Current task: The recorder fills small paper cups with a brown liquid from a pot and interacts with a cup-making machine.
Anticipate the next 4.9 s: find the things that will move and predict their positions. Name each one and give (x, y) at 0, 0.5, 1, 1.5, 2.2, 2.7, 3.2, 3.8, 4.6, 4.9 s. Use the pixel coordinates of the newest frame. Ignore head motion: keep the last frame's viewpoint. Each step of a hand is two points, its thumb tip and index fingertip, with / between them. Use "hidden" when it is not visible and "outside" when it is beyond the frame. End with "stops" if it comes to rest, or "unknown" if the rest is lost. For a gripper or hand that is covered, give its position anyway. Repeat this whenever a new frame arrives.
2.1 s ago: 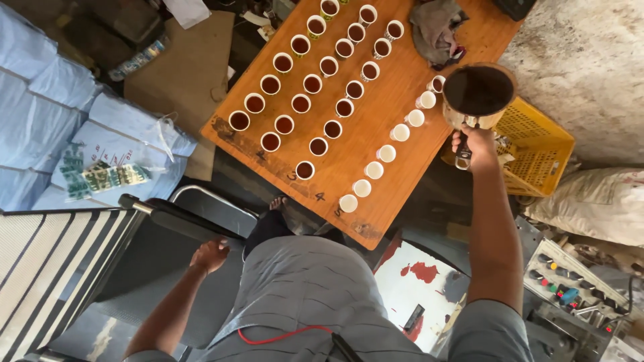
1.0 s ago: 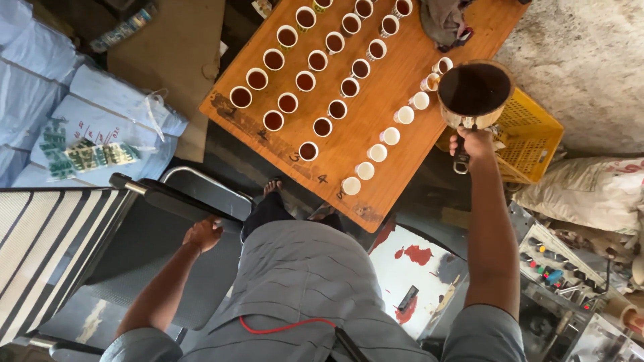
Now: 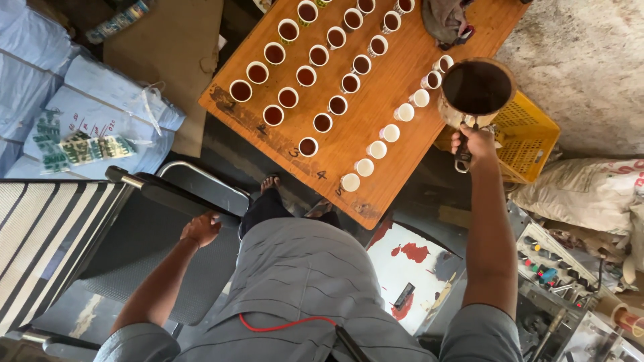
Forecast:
metal saucepan with black handle: (476, 93) (472, 102) (465, 108) (466, 109) (465, 111) (460, 115) (449, 121) (449, 121) (446, 127) (441, 134)
left hand: (220, 222)/(219, 214) (222, 219)/(220, 210) (221, 216)/(220, 208) (208, 208)/(196, 202) (203, 211)/(180, 188) (204, 212)/(181, 188) (203, 211)/(183, 188) stops
right hand: (463, 124)/(461, 128) (459, 138)/(458, 141) (451, 145)/(451, 148) (453, 147)/(451, 149) (454, 148)/(453, 150) (450, 157)/(451, 159) (440, 163)/(440, 167) (441, 165)/(440, 170) (437, 171)/(437, 176) (433, 181)/(432, 186)

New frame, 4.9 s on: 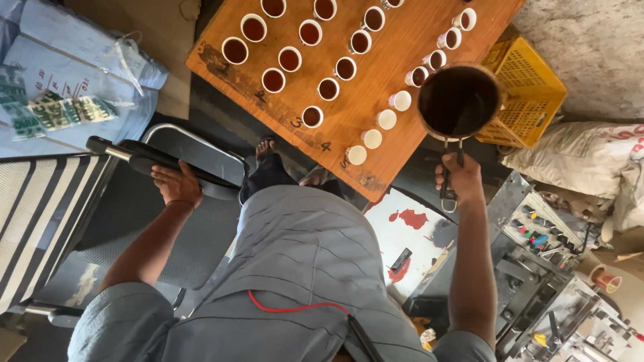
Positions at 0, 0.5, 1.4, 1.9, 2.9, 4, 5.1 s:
metal saucepan with black handle: (459, 103) (449, 113) (447, 114) (437, 127) (434, 131) (414, 149) (416, 154)
right hand: (445, 155)/(444, 159) (437, 165)/(437, 170) (436, 167)/(435, 172) (430, 185)/(430, 188) (425, 187)/(427, 190) (407, 208)/(408, 211) (405, 213)/(404, 215)

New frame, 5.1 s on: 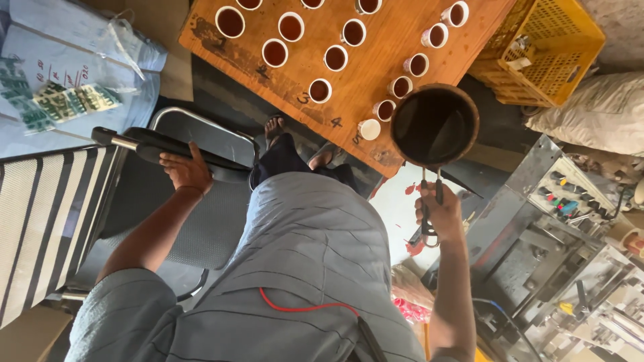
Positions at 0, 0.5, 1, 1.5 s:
metal saucepan with black handle: (435, 126) (418, 139) stops
right hand: (423, 190)/(422, 191) (410, 204)/(412, 203) stops

